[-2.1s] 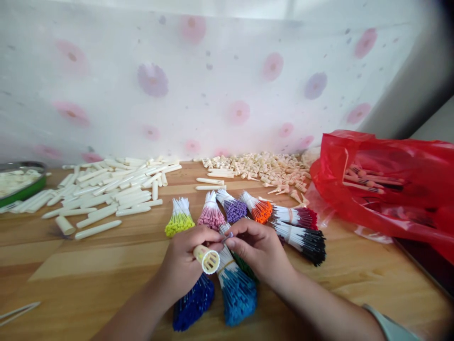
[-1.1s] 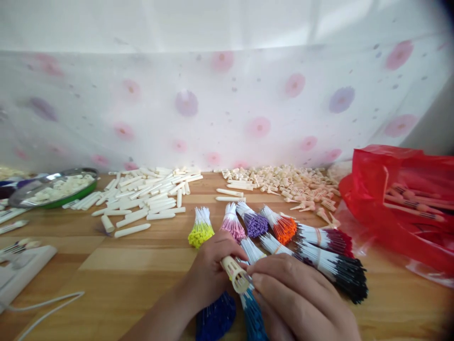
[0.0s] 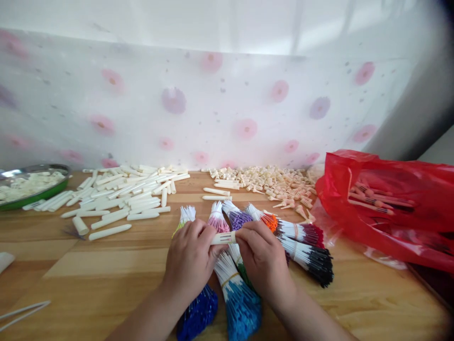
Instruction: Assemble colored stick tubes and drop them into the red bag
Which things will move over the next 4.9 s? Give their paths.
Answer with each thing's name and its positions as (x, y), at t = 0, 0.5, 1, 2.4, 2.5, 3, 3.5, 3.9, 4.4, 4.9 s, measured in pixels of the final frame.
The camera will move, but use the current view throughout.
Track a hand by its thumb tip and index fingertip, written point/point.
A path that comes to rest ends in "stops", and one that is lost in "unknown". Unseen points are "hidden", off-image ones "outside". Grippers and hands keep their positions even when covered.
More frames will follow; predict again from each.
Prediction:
cream slotted pen tube: (223, 239) (225, 240) (225, 241) (217, 232) (218, 232) (218, 231) (222, 261) (210, 246) (207, 244) (213, 256)
orange-tipped stick: hidden hidden hidden hidden hidden (271, 217) (231, 249) (232, 240) (225, 259) (230, 255)
left hand: (220, 240)/(213, 242) (220, 241)/(212, 243) (220, 241)/(212, 243) (217, 235)/(211, 238) (217, 235)/(211, 239) (219, 235)/(213, 236) (218, 255)/(229, 259) (225, 248)/(224, 255) (228, 252)/(227, 258) (234, 251)/(230, 258)
right hand: (241, 236)/(231, 240) (233, 235)/(235, 242) (236, 238)/(237, 244) (265, 220)/(268, 221) (265, 220)/(268, 222) (286, 229)/(285, 234) (240, 254)/(239, 258) (240, 240)/(233, 231) (235, 244)/(231, 243) unknown

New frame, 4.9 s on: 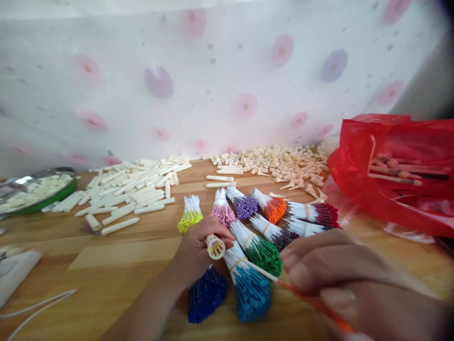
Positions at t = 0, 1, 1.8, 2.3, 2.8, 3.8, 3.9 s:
cream slotted pen tube: (215, 246) (226, 235) (229, 227) (224, 223) (223, 220) (227, 223) (227, 222)
orange-tipped stick: (231, 245) (239, 237) hidden hidden hidden hidden hidden
red-tipped stick: hidden hidden hidden hidden hidden (325, 206) (338, 199)
left hand: (237, 240)/(233, 246) (229, 240)/(231, 224) (225, 230)/(223, 221) (220, 226)/(221, 220) (222, 225)/(222, 218) (226, 229)/(226, 220) (226, 228)/(226, 220)

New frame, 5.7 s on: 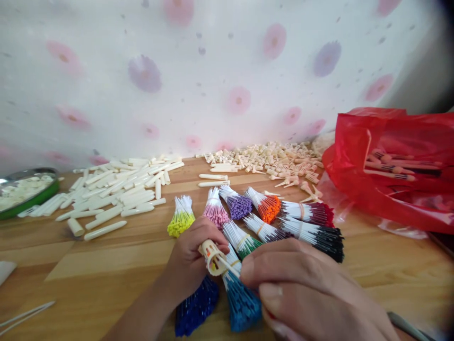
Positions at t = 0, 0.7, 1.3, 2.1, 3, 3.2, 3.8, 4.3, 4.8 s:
cream slotted pen tube: (212, 256) (217, 240) (219, 259) (219, 240) (212, 220) (216, 221) (222, 224) (221, 223) (210, 238)
red-tipped stick: hidden (235, 252) (242, 274) (230, 245) hidden hidden hidden hidden hidden
black-tipped stick: hidden hidden hidden hidden hidden hidden hidden (357, 225) (228, 241)
left hand: (229, 246)/(227, 253) (221, 248)/(225, 233) (228, 259)/(232, 258) (218, 245)/(220, 228) (205, 228)/(209, 221) (206, 228)/(210, 221) (214, 232)/(217, 223) (212, 231)/(216, 223) (221, 249)/(214, 252)

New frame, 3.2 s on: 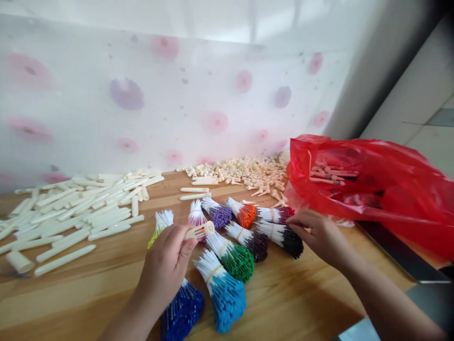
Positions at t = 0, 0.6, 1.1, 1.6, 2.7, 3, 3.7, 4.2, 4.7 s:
cream slotted pen tube: (201, 231) (206, 233) (205, 232) (195, 247) (189, 256) (192, 261) (202, 242) (204, 239) (201, 236)
black-tipped stick: hidden hidden (310, 221) (212, 246) (209, 260) (208, 267) (212, 241) hidden hidden
left hand: (192, 238)/(195, 231) (199, 241)/(202, 233) (197, 241)/(201, 233) (206, 255)/(200, 260) (207, 248)/(206, 249) (209, 250)/(210, 253) (199, 248)/(206, 227) (197, 243)/(199, 228) (195, 240)/(197, 228)
right hand: (289, 224)/(285, 226) (298, 232)/(296, 235) (323, 223)/(323, 230) (217, 245)/(214, 253) unknown

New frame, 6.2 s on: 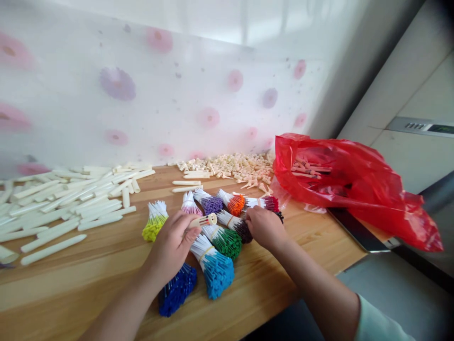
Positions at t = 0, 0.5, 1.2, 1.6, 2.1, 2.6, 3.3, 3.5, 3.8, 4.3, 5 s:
cream slotted pen tube: (204, 221) (203, 219) (199, 219) (197, 217) (194, 215) (184, 228) (172, 223) (173, 228) (171, 232) (176, 231) (184, 234)
brown-tipped stick: hidden hidden hidden (263, 224) (264, 224) (200, 227) (187, 235) (206, 214) (213, 219) (201, 221) (208, 222)
bundle of dark brown-tipped sticks: (236, 225) (244, 231) (245, 235) (253, 233) (245, 232) stops
left hand: (199, 227)/(202, 219) (199, 225)/(201, 217) (195, 223)/(199, 218) (193, 221)/(197, 218) (190, 219)/(194, 217) (196, 227)/(193, 230) (194, 224)/(195, 230) (193, 221)/(194, 221) (197, 227)/(200, 224) (200, 227)/(200, 232) (201, 223)/(200, 227)
right hand: (250, 219)/(249, 222) (263, 221)/(262, 226) (264, 229)/(266, 237) (268, 225)/(271, 232) (271, 223)/(273, 228) (204, 223)/(207, 225) (200, 215)/(200, 215) (223, 210)/(221, 209) (223, 210)/(223, 208) (204, 215)/(201, 218) (225, 239)/(220, 228)

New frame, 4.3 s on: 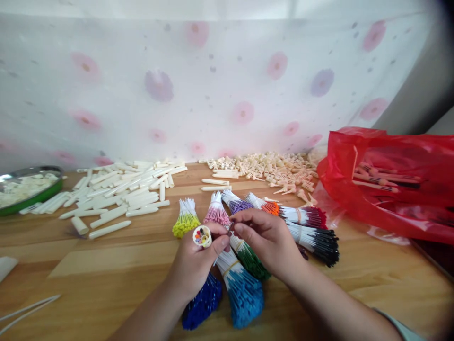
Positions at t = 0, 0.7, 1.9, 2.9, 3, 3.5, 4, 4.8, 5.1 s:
cream slotted pen tube: (202, 237) (210, 241) (223, 232) (222, 218) (229, 222) (240, 273) (237, 273) (206, 236) (198, 246)
brown-tipped stick: (229, 232) (242, 251) (237, 234) hidden hidden hidden hidden hidden hidden
green-tipped stick: hidden hidden hidden hidden hidden (253, 239) (280, 249) (223, 225) (244, 226)
left hand: (227, 237)/(228, 242) (229, 232)/(227, 235) (220, 238)/(226, 223) (218, 223)/(219, 226) (224, 229)/(222, 234) (224, 258)/(251, 254) (225, 254)/(246, 251) (227, 230)/(221, 248) (221, 229)/(225, 224)
right hand: (234, 226)/(230, 227) (266, 279)/(263, 272) (241, 234)/(237, 238) (291, 235)/(284, 234) (297, 255)/(289, 256) (264, 246)/(266, 250) (304, 260)/(304, 271) (225, 226)/(227, 219) (261, 234)/(254, 227)

